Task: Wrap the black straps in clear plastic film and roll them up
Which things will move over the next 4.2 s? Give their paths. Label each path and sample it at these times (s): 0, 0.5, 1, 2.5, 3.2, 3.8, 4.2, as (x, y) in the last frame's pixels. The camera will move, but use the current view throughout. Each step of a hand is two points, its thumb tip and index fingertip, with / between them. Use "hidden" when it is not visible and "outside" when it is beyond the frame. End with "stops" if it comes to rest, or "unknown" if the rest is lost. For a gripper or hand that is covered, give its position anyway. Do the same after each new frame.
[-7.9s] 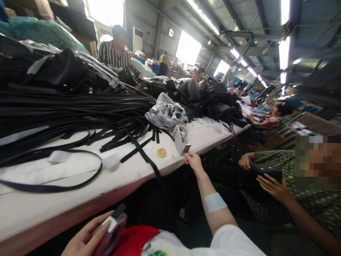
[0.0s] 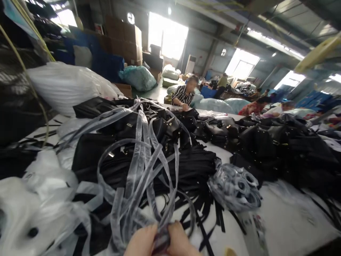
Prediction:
bunch of film-wrapped black straps: (143, 181) (145, 194) (145, 212) (141, 213) stops
left hand: (149, 245)/(156, 235) outside/(140, 252) outside outside outside unknown
right hand: (167, 249)/(165, 237) (171, 255)/(169, 231) outside outside outside outside outside

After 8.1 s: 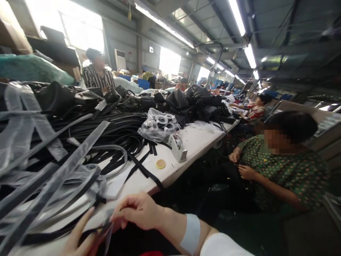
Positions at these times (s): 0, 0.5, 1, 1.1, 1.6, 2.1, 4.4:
black strap in clear film sleeve: (104, 228) (112, 236) (117, 243) (117, 241) (108, 248) (100, 243) outside
small thread snips: hidden hidden (182, 125) (181, 136) (129, 226) (121, 241) hidden
right hand: (116, 215)/(114, 220) (171, 136)/(170, 134) (178, 131)/(180, 132) (173, 143)/(173, 143) (130, 231)/(132, 233) (120, 248)/(125, 251) (157, 142)/(155, 136)

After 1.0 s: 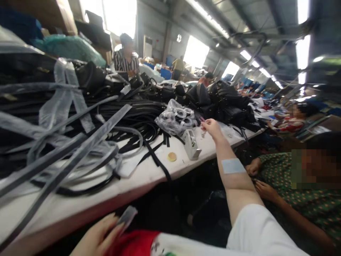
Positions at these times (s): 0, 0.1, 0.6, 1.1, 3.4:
black strap in clear film sleeve: (126, 219) (126, 218) (118, 221) (112, 215) (113, 233)
small thread snips: (203, 122) (201, 134) (139, 209) (130, 221) hidden
left hand: (124, 226)/(122, 236) (123, 227)/(120, 241) (115, 230)/(119, 235) (110, 232)/(112, 225) (117, 234)/(112, 253)
right hand: (198, 128)/(199, 129) (191, 139)/(191, 140) (139, 214)/(140, 216) (129, 227)/(132, 230) (174, 135)/(173, 128)

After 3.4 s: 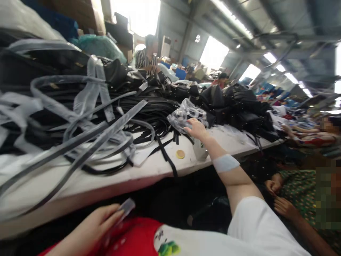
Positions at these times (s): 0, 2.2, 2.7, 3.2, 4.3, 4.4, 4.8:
black strap in clear film sleeve: (125, 210) hidden (132, 188) (82, 182) (99, 176) (114, 181) (120, 193)

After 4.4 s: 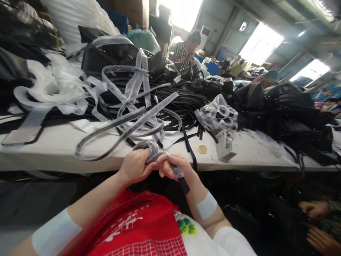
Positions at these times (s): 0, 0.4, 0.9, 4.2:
black strap in clear film sleeve: (155, 152) (156, 162) (150, 163) (157, 158)
left hand: (155, 158)/(150, 159) (152, 155)/(150, 172) (143, 149)/(151, 157) (159, 149)/(158, 150)
right hand: (171, 155)/(158, 164) (170, 154)/(168, 145) (155, 165)/(151, 169) (193, 153)/(191, 155)

